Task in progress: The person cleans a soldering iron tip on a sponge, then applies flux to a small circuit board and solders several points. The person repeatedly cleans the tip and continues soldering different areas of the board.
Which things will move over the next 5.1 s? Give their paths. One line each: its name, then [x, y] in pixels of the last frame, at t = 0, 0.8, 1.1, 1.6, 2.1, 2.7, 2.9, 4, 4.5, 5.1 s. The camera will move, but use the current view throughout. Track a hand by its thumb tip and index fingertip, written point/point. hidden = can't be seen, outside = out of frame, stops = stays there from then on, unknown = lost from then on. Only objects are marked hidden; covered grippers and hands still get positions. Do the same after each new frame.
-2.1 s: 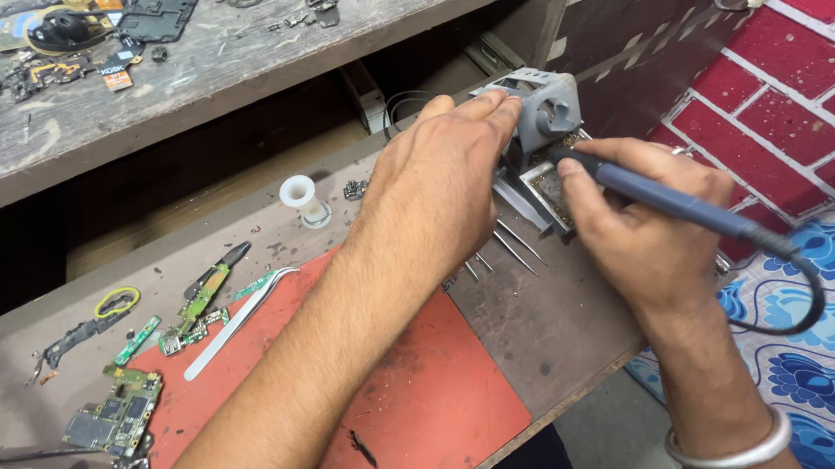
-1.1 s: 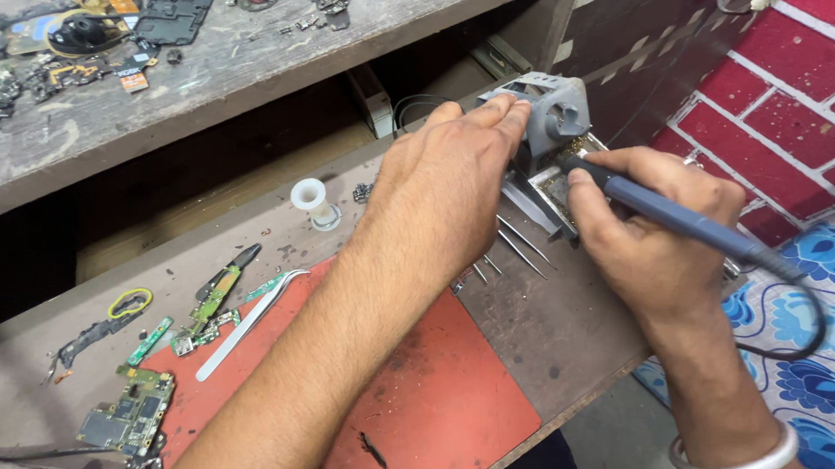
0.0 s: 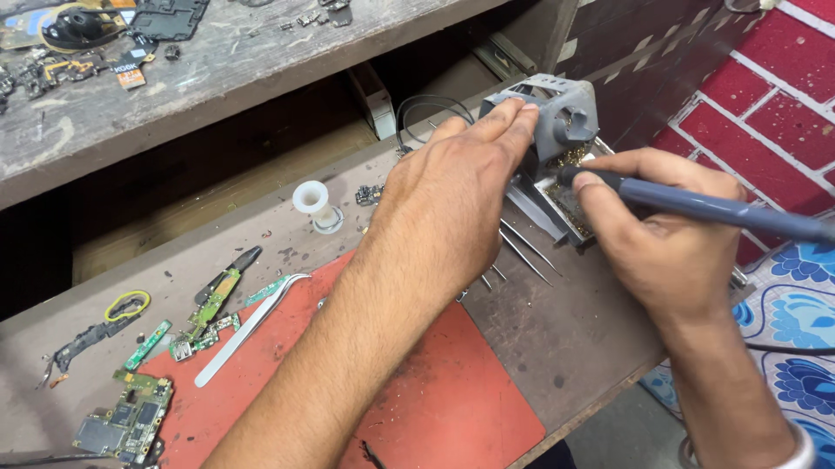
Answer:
blue-grey soldering iron: [659, 197] [663, 197] [678, 200] [610, 226] [547, 226] [547, 232] stops
white plastic solder wire spool: [318, 207] [318, 207] [318, 207] [318, 207] [306, 203] [346, 231] [354, 235] stops
left hand: [471, 193]/[525, 100] [470, 194]/[524, 102] [470, 186]/[523, 101] [300, 220]/[286, 144] [306, 215]/[305, 180] [335, 260]/[333, 213] [342, 261]/[341, 222] stops
right hand: [587, 169]/[591, 154] [594, 168]/[596, 149] [619, 173]/[617, 174] [570, 206]/[536, 198] [517, 221]/[490, 210] [497, 228]/[496, 235] [496, 230]/[495, 234] [495, 232]/[491, 241] stops

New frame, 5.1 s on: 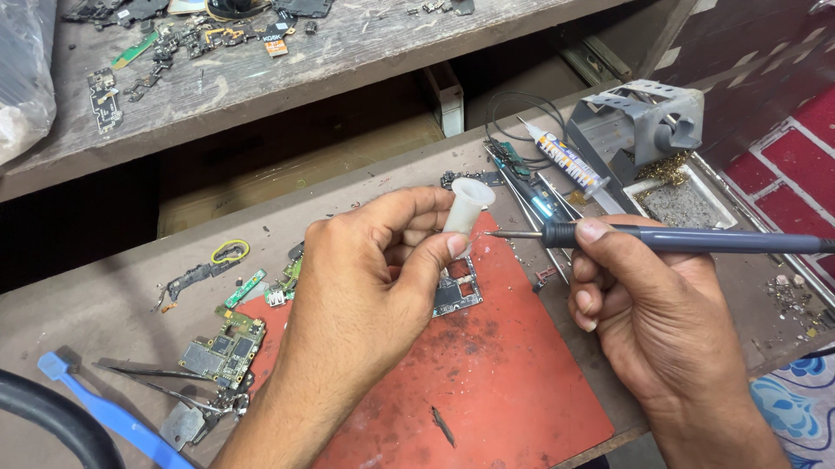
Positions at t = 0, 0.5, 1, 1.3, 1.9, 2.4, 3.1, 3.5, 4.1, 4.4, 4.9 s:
blue-grey soldering iron: [656, 240] [656, 240] [655, 240] [657, 240] [660, 217] [652, 217] [659, 217] [659, 216] [658, 216] stops
white plastic solder wire spool: [465, 212] [466, 215] [466, 215] [466, 216] [398, 197] [396, 185] [401, 190] stops
small phone circuit board with cutouts: [450, 288] [450, 288] [450, 288] [450, 288] [450, 288] [450, 288] [450, 288] [444, 277] [442, 256] stops
curved silver tweezers: [371, 268] [371, 268] [371, 268] [371, 268] [371, 268] [371, 268] [371, 268] [371, 268] [371, 268] [371, 268] [353, 243]
left hand: [451, 239]/[452, 203] [451, 239]/[452, 202] [452, 240]/[454, 202] [449, 240]/[453, 204] [403, 216]/[394, 162] [402, 201]/[383, 157] [401, 216]/[386, 157] [440, 309]/[431, 251] [440, 289]/[429, 231] [354, 260]/[370, 230] [348, 261]/[326, 251]
right hand: [597, 230]/[589, 237] [594, 230]/[586, 237] [590, 231]/[583, 237] [591, 230]/[584, 235] [597, 209]/[585, 208] [589, 204]/[575, 181] [597, 202]/[582, 178] [595, 203]/[579, 177] [594, 203]/[578, 179] [593, 203]/[577, 178] [589, 203]/[572, 183]

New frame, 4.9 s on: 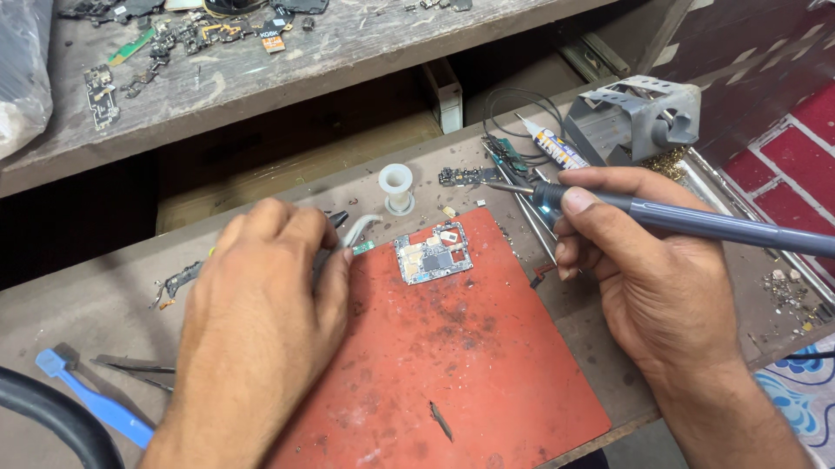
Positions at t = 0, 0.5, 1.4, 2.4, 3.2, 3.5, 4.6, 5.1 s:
blue-grey soldering iron: [650, 215] [647, 218] [643, 221] [640, 222] [625, 273] [622, 268] [622, 264] [628, 261]
curved silver tweezers: [347, 240] [396, 265] [399, 271] [400, 272] [411, 272] stops
left hand: [343, 259]/[321, 249] [392, 278]/[397, 259] [387, 283]/[399, 266] [384, 290]/[400, 272] stops
right hand: [586, 200]/[570, 180] [578, 206]/[565, 182] [572, 210]/[558, 184] [567, 213]/[554, 190] [519, 290]/[506, 263] [517, 285]/[502, 259] [519, 282]/[504, 260] [521, 266]/[517, 246]

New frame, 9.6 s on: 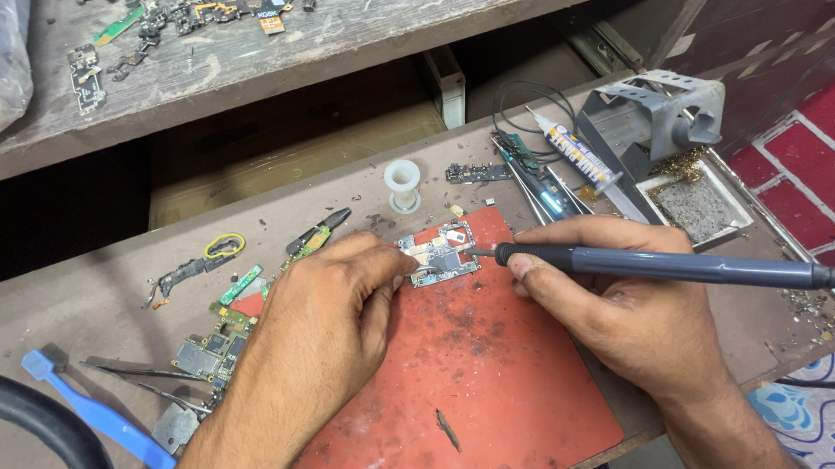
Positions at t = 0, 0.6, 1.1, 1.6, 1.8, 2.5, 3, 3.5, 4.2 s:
right hand: [528, 265]/[518, 245] [530, 264]/[519, 241] [530, 266]/[519, 243] [529, 265]/[519, 243] [535, 265]/[522, 241] [527, 264]/[520, 244] [530, 279]/[523, 261] [523, 284]/[513, 263] [526, 289]/[515, 265]

